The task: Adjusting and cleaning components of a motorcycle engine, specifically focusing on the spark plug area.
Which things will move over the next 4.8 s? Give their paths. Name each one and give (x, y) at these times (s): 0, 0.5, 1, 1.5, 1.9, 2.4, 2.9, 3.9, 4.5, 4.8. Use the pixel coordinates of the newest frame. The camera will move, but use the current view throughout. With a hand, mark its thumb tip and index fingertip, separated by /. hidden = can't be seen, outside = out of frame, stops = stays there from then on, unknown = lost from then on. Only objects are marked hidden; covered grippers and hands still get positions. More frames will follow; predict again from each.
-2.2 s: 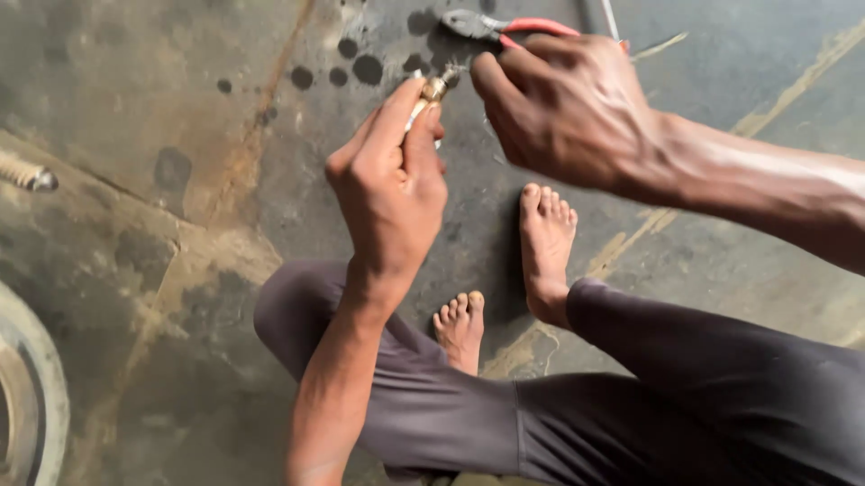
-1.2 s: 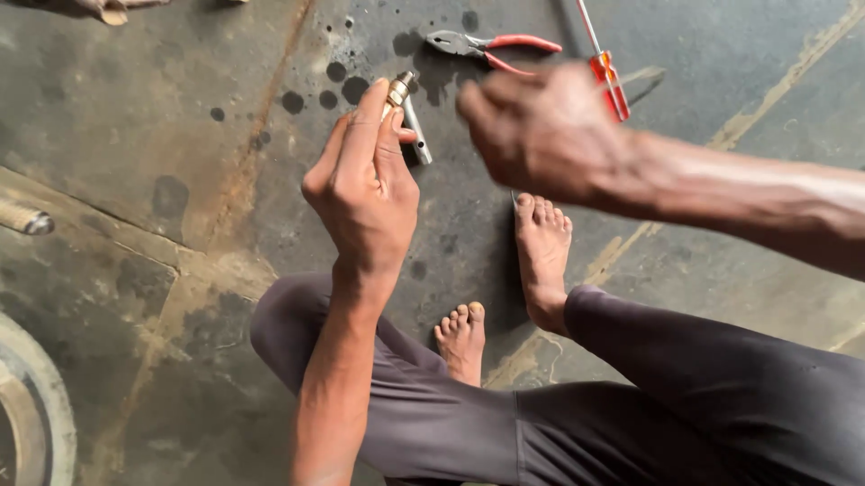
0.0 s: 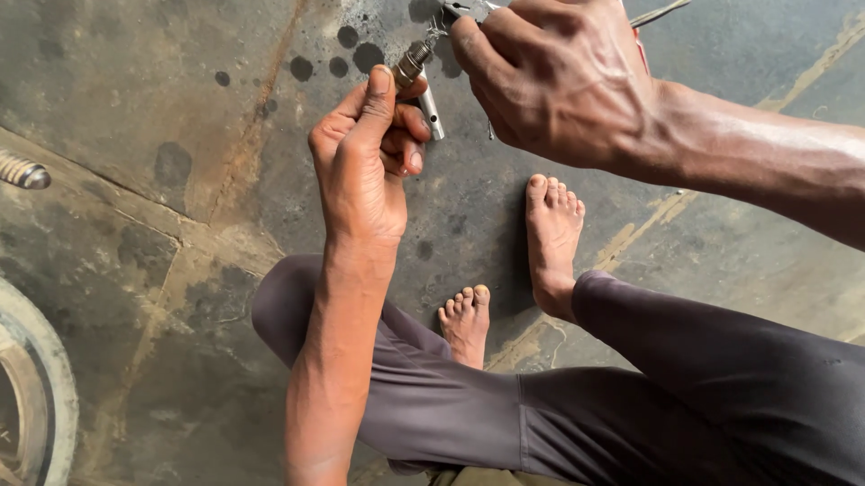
spark plug: (409, 65) (412, 64) (404, 66) (407, 84) (428, 121) (436, 137) (424, 130) (418, 152) (370, 134) (364, 136)
thin frayed steel cable: (658, 14) (642, 15) (616, 25) (588, 15) (537, 9) (475, 164) (504, 195) (513, 44) outside (631, 4)
left hand: (375, 74)/(418, 86) (399, 85)/(408, 62) (390, 82)/(409, 70) (402, 100)/(407, 88) (409, 121)/(443, 140) (423, 142)/(443, 151) (421, 146)/(411, 114) (404, 158)/(424, 165) (367, 156)/(359, 111) (361, 159)/(357, 112)
right hand: (474, 56)/(478, 37) (469, 71)/(472, 42) (457, 78)/(452, 32) (450, 90)/(441, 46) (466, 103)/(442, 68) (491, 116)/(457, 97) (486, 119)/(471, 104) (481, 127)/(453, 113) (463, 93)/(437, 72) (448, 115)/(405, 89)

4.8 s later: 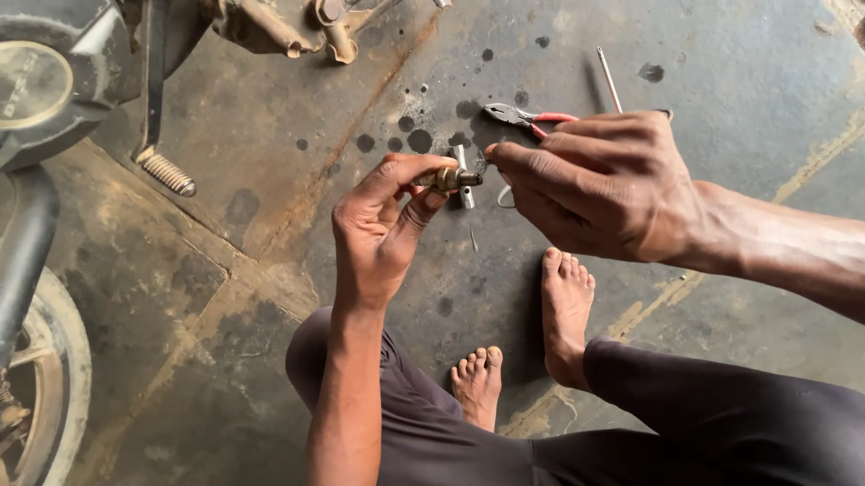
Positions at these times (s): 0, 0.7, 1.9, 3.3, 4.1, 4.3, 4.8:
spark plug: (447, 180) (453, 175) (440, 168) (416, 170) (430, 176) (437, 162) (424, 164)
thin frayed steel cable: (665, 112) (635, 97) (604, 69) (616, 64) (473, 55) (514, 53) (627, 50)
left hand: (443, 195)/(445, 161) (448, 192)/(439, 169) (435, 184)/(427, 153) (416, 189)/(404, 157) (425, 190)/(417, 166) (422, 178)/(409, 152) (418, 178)/(404, 152)
right hand: (518, 171)/(494, 147) (503, 167)/(490, 148) (509, 154)/(482, 129) (486, 152)/(462, 125) (493, 157)/(456, 136) (487, 149)/(467, 130) (468, 153)/(461, 138)

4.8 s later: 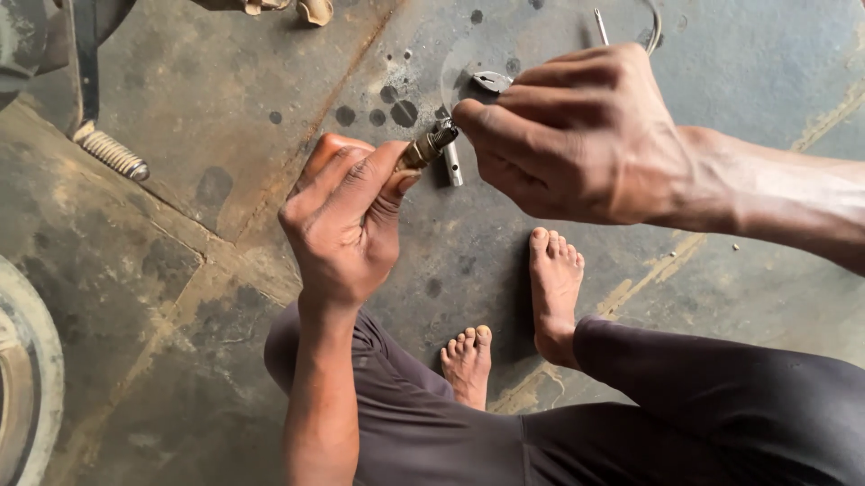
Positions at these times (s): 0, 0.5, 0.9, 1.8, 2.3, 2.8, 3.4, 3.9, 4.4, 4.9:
spark plug: (423, 149) (429, 156) (448, 142) (433, 158) (436, 150) (412, 136) (389, 143) (383, 141) (393, 142) (398, 144)
thin frayed steel cable: (655, 24) (613, 138) (589, 204) (589, 43) (588, 12) (576, 13) (528, 42) (644, 33) (474, 177) (621, 24)
left hand: (417, 165)/(400, 135) (414, 172)/(408, 148) (420, 151)/(413, 127) (428, 185)/(437, 157) (431, 173)/(425, 141) (384, 170)/(419, 194) (384, 177)/(396, 183) (378, 172)/(383, 186) (391, 166)/(393, 172) (376, 165)/(378, 172)
right hand: (472, 137)/(465, 120) (483, 142)/(469, 127) (528, 146)/(506, 144) (499, 145)/(480, 112) (499, 145)/(474, 115) (463, 106)/(438, 81) (434, 126)/(424, 109) (444, 132)/(435, 108) (464, 109)/(459, 87) (450, 114)/(453, 97)

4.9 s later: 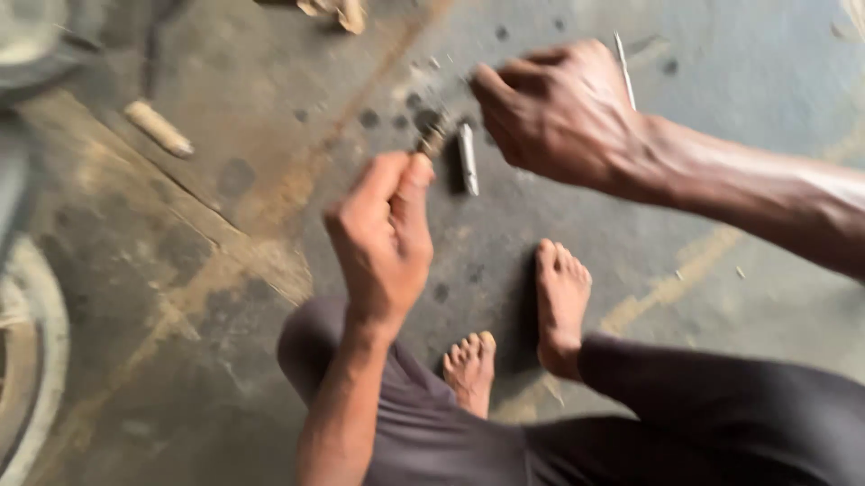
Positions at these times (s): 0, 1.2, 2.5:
spark plug: (431, 139) (372, 223) hidden
thin frayed steel cable: (646, 47) (482, 119) (482, 119)
left hand: (409, 157)/(408, 165) (368, 248)/(392, 224) unknown
right hand: (480, 117)/(484, 101) (445, 192)/(405, 140) unknown

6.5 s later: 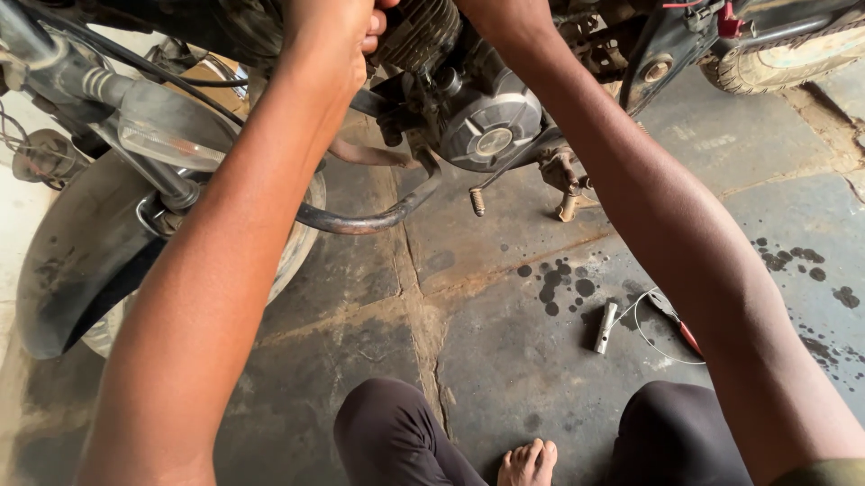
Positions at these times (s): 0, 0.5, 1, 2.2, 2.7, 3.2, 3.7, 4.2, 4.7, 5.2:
spark plug: hidden hidden (672, 223) (598, 269) (602, 287) (608, 286) (612, 284) (610, 285) (618, 285) (622, 286)
thin frayed steel cable: (638, 311) (638, 311) (638, 311) (687, 331) (637, 268) (660, 265) (753, 276) (683, 298) (696, 294) (714, 259)

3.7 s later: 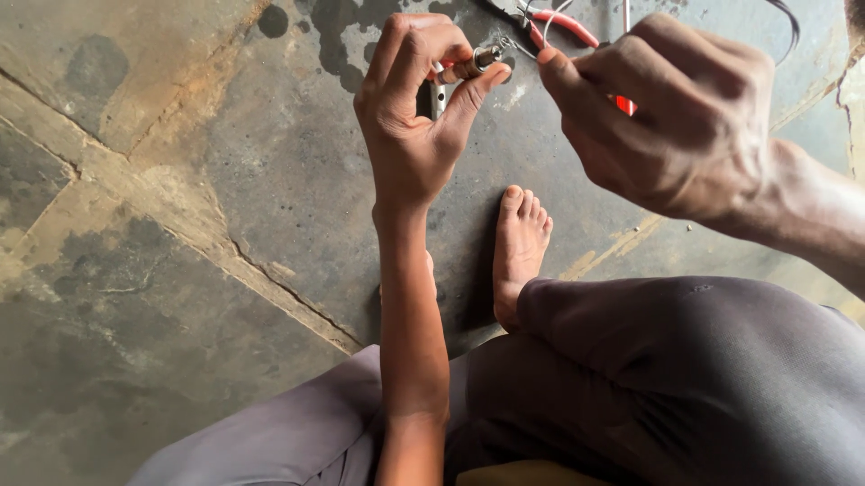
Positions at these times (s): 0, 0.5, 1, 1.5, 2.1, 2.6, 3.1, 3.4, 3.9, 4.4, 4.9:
spark plug: (473, 63) (470, 66) (486, 64) (493, 64) (488, 64) (489, 64) (495, 64) (499, 65) (492, 85) (441, 50) (458, 51)
thin frayed steel cable: (787, 16) (602, 58) (632, 47) outside outside (529, 20) (527, 38) (528, 124) (530, 59) outside outside
left hand: (507, 66)/(467, 61) (508, 74)/(472, 53) (515, 77)/(499, 46) (503, 70)/(496, 58) (508, 68)/(495, 54) (508, 61)/(489, 47) (515, 69)/(497, 51) (515, 73)/(496, 58) (514, 89)/(499, 74) (462, 76)/(437, 55) (480, 74)/(454, 46)
right hand: (578, 61)/(551, 60) (570, 53)/(541, 22) (560, 48)/(549, 32) (549, 42)/(551, 32) (549, 38)/(542, 19) (544, 44)/(541, 19) (545, 59)/(537, 43) (544, 69)/(543, 54) (543, 72)/(545, 59) (553, 48)/(549, 29) (530, 15)/outside

